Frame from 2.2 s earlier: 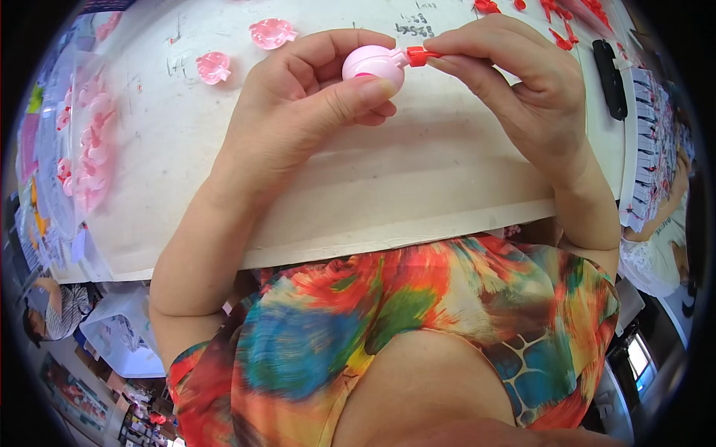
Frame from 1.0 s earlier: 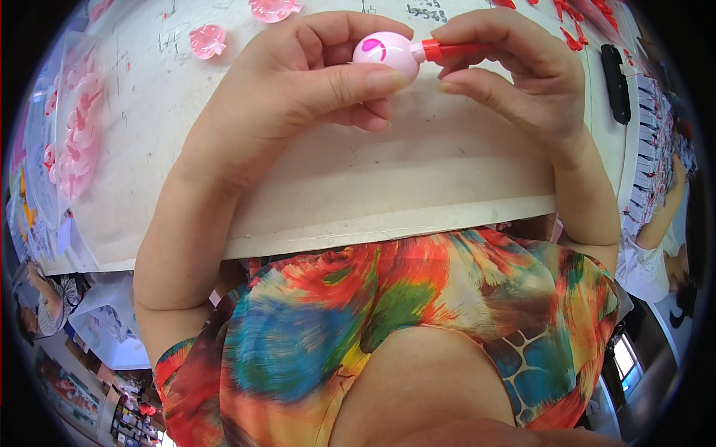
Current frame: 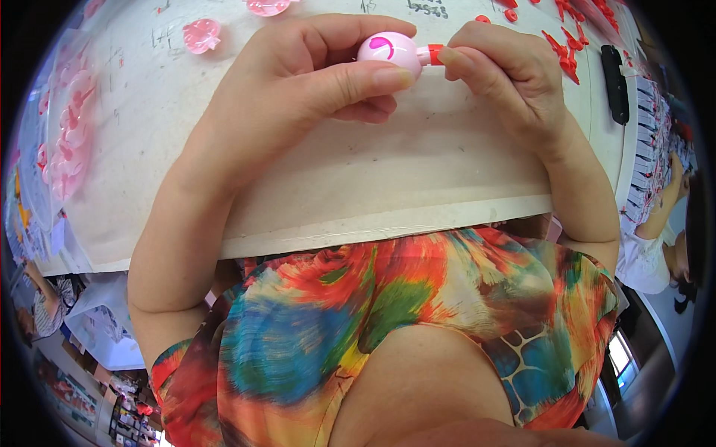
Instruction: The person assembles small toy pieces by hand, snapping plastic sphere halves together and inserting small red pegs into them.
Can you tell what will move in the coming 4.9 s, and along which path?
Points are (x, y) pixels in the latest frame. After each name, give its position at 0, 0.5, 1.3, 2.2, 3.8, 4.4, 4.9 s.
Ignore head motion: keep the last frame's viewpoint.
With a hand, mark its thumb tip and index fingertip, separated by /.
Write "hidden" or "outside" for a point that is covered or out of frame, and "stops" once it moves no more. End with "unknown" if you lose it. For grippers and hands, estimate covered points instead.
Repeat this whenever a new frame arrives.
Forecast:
pink toy ball with red cap: (389, 59) (398, 64) (395, 77) (403, 53) (384, 68) (395, 69) (389, 68)
red pointed peg: (437, 55) (449, 61) (441, 75) (451, 56) (434, 65) (450, 76) (441, 70)
left hand: (413, 70)/(413, 44) (415, 83)/(411, 41) (405, 97)/(407, 52) (412, 81)/(417, 23) (390, 112)/(393, 29) (412, 110)/(423, 28) (402, 110)/(414, 30)
right hand: (458, 59)/(447, 62) (466, 58)/(464, 75) (450, 76)/(453, 81) (471, 50)/(461, 84) (447, 64)/(428, 76) (435, 91)/(448, 76) (449, 75)/(436, 82)

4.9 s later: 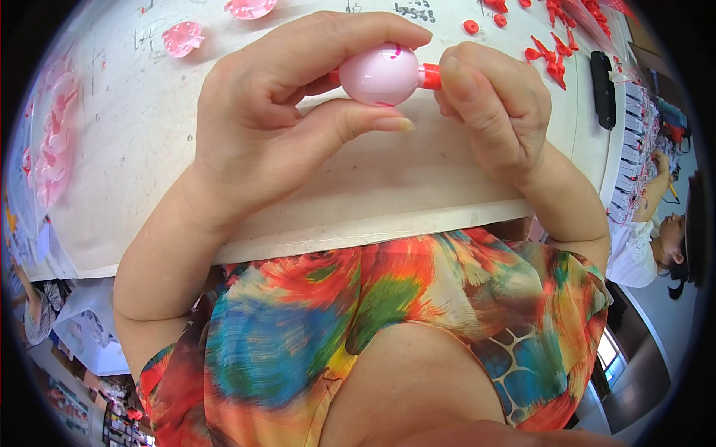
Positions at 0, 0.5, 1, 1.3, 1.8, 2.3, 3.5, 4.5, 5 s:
pink toy ball with red cap: (378, 74) (370, 65) (366, 66) (372, 73) (368, 65) hidden hidden hidden hidden
red pointed peg: (432, 76) (424, 63) (420, 65) (425, 78) (412, 67) hidden hidden hidden hidden
pink plastic shell piece: (182, 39) (182, 39) (182, 39) (182, 39) (182, 39) (182, 39) (182, 39) (187, 18) (400, 60)
pink plastic shell piece: hidden hidden hidden hidden hidden hidden (426, 17) (425, 64) (420, 61)
left hand: (390, 117)/(406, 35) (379, 108)/(398, 22) (372, 98)/(378, 28) (374, 110)/(383, 39) (360, 95)/(377, 34) unknown
right hand: (440, 83)/(425, 88) (445, 56)/(421, 90) (439, 54)/(417, 90) (435, 84)/(396, 70) (421, 73)/(406, 78) (444, 66)/(438, 53) (465, 23)/(423, 23) (428, 30)/(421, 46) (432, 59)/(413, 56)

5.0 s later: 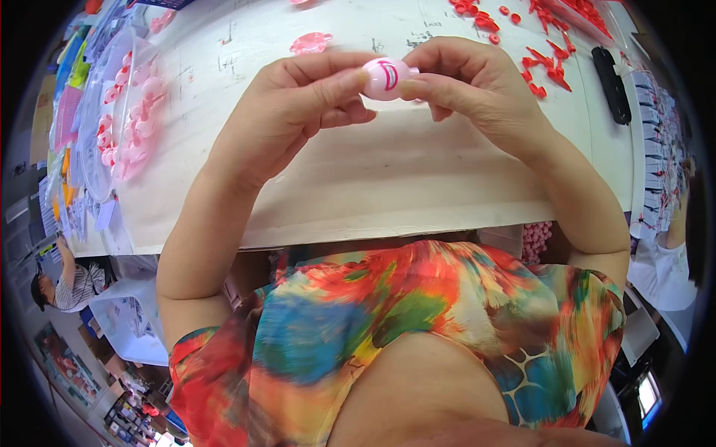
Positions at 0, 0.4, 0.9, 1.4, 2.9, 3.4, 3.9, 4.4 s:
pink plastic shell piece: (380, 78) (377, 37) (366, 59) (371, 62) (383, 69) (386, 73) (351, 59) (358, 71)
pink plastic shell piece: (402, 78) (428, 87) (416, 82) (414, 65) (393, 76) (392, 82) (361, 66) (367, 82)
left hand: (353, 71)/(375, 64) (359, 19)/(374, 12) (367, 55)/(376, 37) (380, 79)/(380, 45) (393, 88)/(389, 57) (393, 96)/(392, 58) (355, 68)/(362, 44) (361, 87)/(370, 62)
right hand: (411, 76)/(407, 78) (437, 65)/(437, 36) (421, 81)/(426, 65) (425, 84)/(421, 44) (403, 85)/(411, 69) (405, 101)/(412, 75) unknown

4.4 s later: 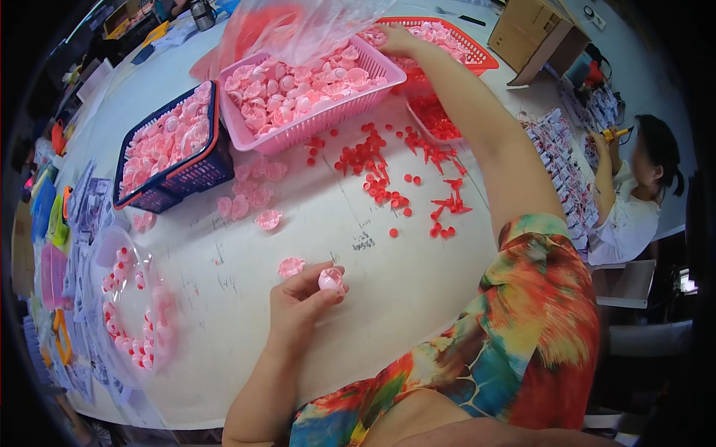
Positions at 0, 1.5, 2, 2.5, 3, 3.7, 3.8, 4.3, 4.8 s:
pink plastic shell piece: (329, 280) (334, 283) (326, 266) (327, 269) (313, 262) (310, 268) (313, 272) (311, 298) (311, 321)
pink plastic shell piece: (335, 282) (341, 284) (332, 266) (333, 270) (320, 262) (317, 268) (319, 273) (318, 297) (318, 319)
pink plastic shell piece: hidden hidden hidden hidden (399, 207) (377, 266) (378, 269) (370, 273) (359, 274)
handful of pink shell pieces: hidden (409, 49) (400, 100) (379, 200) (386, 204) stops
left hand: (335, 291)/(332, 266) (339, 294)/(337, 270) (329, 276)/(328, 255) (332, 272)/(329, 251) (318, 266)/(317, 246) (312, 271)/(314, 250) (313, 280)/(314, 255) unknown
right hand: (374, 55)/(376, 26) (396, 49)/(394, 40) (362, 122)/(349, 113) (364, 200)/(367, 187) (410, 208)/(400, 197) (383, 264)/(381, 263) (378, 268)/(380, 267) (376, 278)/(366, 268) (368, 281)/(362, 260)

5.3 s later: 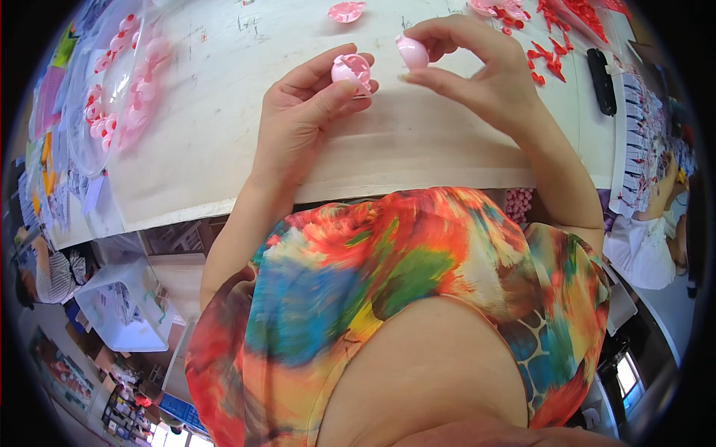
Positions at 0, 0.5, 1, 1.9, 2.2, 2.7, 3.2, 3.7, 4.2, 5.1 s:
pink plastic shell piece: (347, 73) (365, 78) (370, 79) (383, 95) (384, 94) (386, 99) (389, 93) (396, 102) (394, 106) (392, 111)
pink plastic shell piece: (357, 74) (372, 80) (376, 82) (386, 97) (387, 97) (389, 101) (392, 94) (399, 103) (397, 106) (395, 111)
pink plastic shell piece: (413, 53) (384, 77) (386, 79) (390, 100) (391, 99) (394, 102) (397, 94) (402, 103) (399, 105) (397, 111)
left hand: (353, 79)/(354, 49) (371, 91)/(371, 55) (374, 93)/(376, 58) (369, 93)/(386, 71) (373, 93)/(385, 70) (383, 99)/(389, 72) (388, 96)/(392, 69) (402, 109)/(409, 81) (399, 108)/(408, 90) (394, 112)/(410, 92)
right hand: (415, 75)/(412, 40) (398, 93)/(391, 56) (400, 95)/(390, 61) (482, 57)/(484, 31) (528, 41)/(528, 34) (506, 32)/(509, 30) (489, 39)/(490, 33) (432, 96)/(417, 80) (428, 102)/(412, 84) (419, 104)/(407, 84)

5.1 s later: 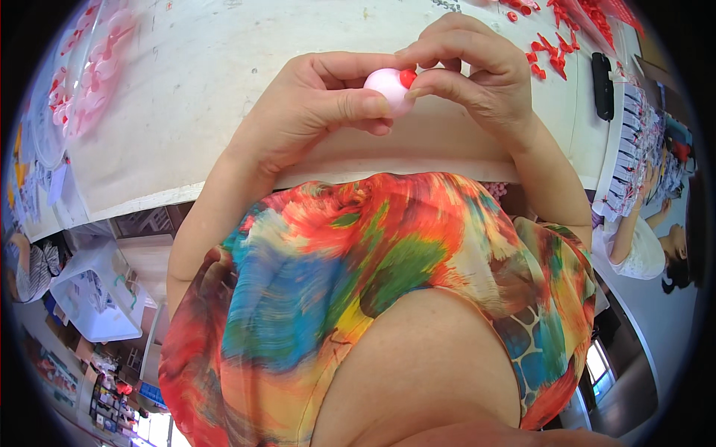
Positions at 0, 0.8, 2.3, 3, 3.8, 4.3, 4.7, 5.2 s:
pink plastic shell piece: (386, 92) (385, 83) (390, 88) (387, 105) (382, 104) (377, 87) (412, 200) (419, 181)
pink plastic shell piece: (389, 92) (387, 83) (392, 88) (390, 105) (383, 104) (378, 87) (413, 200) (420, 181)
pink plastic shell piece: (392, 92) (389, 83) (396, 89) (392, 105) (385, 104) (380, 88) (415, 200) (421, 182)
small red cap: (408, 78) (409, 74) (408, 71) (404, 122) (398, 100) (394, 87) (425, 181) (427, 164)
left hand: (391, 94)/(407, 71) (397, 107)/(405, 60) (395, 94)/(407, 66) (371, 77)/(404, 75) (378, 84)/(401, 79) (339, 55)/(393, 67) (391, 184)/(422, 183) (416, 173)/(428, 169)
right hand: (418, 86)/(407, 63) (456, 51)/(427, 30) (430, 92)/(412, 40) (407, 130)/(408, 80) (398, 114)/(385, 82) (395, 139)/(401, 59) (411, 214)/(413, 172) (427, 201)/(435, 179)

